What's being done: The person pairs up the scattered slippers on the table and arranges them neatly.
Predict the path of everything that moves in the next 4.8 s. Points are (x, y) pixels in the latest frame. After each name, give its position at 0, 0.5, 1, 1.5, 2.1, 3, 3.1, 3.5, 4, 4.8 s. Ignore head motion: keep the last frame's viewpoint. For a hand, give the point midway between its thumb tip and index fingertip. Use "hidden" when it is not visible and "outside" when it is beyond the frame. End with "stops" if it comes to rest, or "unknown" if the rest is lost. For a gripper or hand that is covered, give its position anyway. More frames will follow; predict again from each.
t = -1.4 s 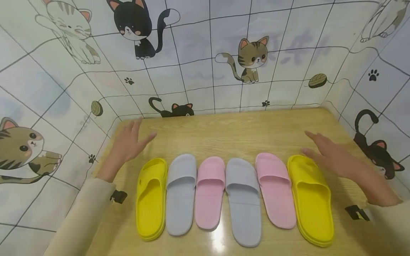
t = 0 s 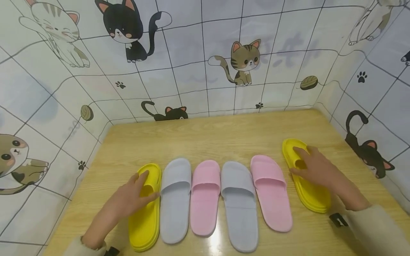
yellow slipper: (306, 175) (307, 144) (304, 130) stops
yellow slipper: (145, 206) (145, 206) (144, 202) (144, 200) (142, 196) (141, 174) (143, 169) (149, 155) (161, 144) (184, 138)
left hand: (156, 182) (156, 181) (154, 179) (154, 183) (152, 183) (152, 165) (153, 161) (158, 147) (169, 136) (194, 130)
right hand: (294, 159) (298, 132) (301, 120) stops

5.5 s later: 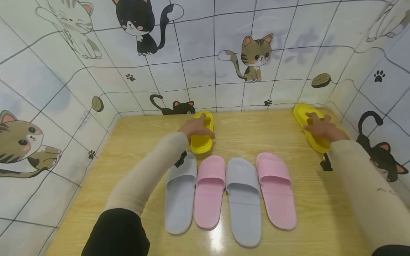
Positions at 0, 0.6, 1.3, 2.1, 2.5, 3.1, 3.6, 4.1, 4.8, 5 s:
yellow slipper: (202, 132) (220, 133) (240, 132) (259, 133) (262, 132) (281, 130) (292, 131) stops
left hand: (213, 125) (230, 125) (248, 124) (268, 130) (270, 133) (285, 138) (294, 141) (295, 142) (237, 130) (221, 139)
right hand: (309, 119) (310, 119) (310, 119) (311, 120) (310, 119) (309, 121) (313, 121) (313, 121) (297, 116) (281, 135)

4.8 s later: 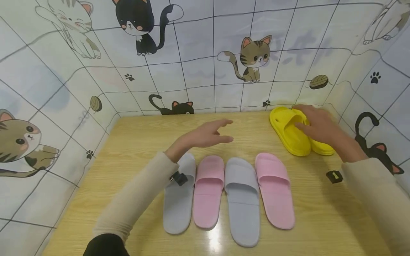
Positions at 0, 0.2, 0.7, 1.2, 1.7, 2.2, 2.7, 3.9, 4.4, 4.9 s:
pink slipper: (275, 190) (275, 190) (275, 190) (276, 190) (277, 188) (274, 174) (265, 150) (260, 129) stops
pink slipper: (209, 192) (209, 192) (209, 192) (208, 191) (210, 191) (210, 191) (210, 192) (209, 174) (215, 154) (228, 140)
left hand: (236, 130) (220, 139) (221, 171) (222, 180) (224, 182) (224, 173) (224, 174) (223, 159) (228, 141) (239, 128)
right hand: (296, 116) (280, 135) (262, 176) (263, 171) (264, 170) (264, 160) (256, 139) (255, 122) (255, 129) (255, 128)

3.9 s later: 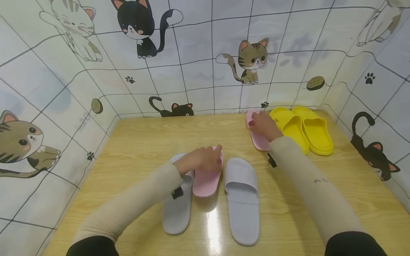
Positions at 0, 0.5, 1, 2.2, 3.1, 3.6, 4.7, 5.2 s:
pink slipper: (208, 173) (214, 154) (226, 141) (236, 131) stops
left hand: (223, 159) (228, 142) (238, 129) (245, 128) (240, 122) (212, 112) (193, 175) (194, 178)
right hand: (254, 123) (254, 130) (253, 129) (254, 128) (254, 127) (253, 119) (228, 184) (224, 184)

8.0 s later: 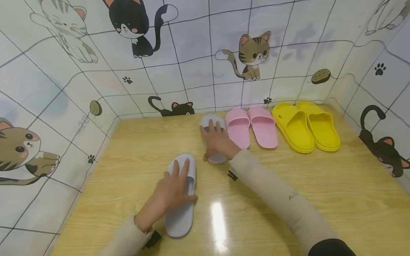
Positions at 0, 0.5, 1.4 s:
gray slipper: (181, 195) (179, 194) (179, 172)
left hand: (195, 179) (194, 177) (193, 156)

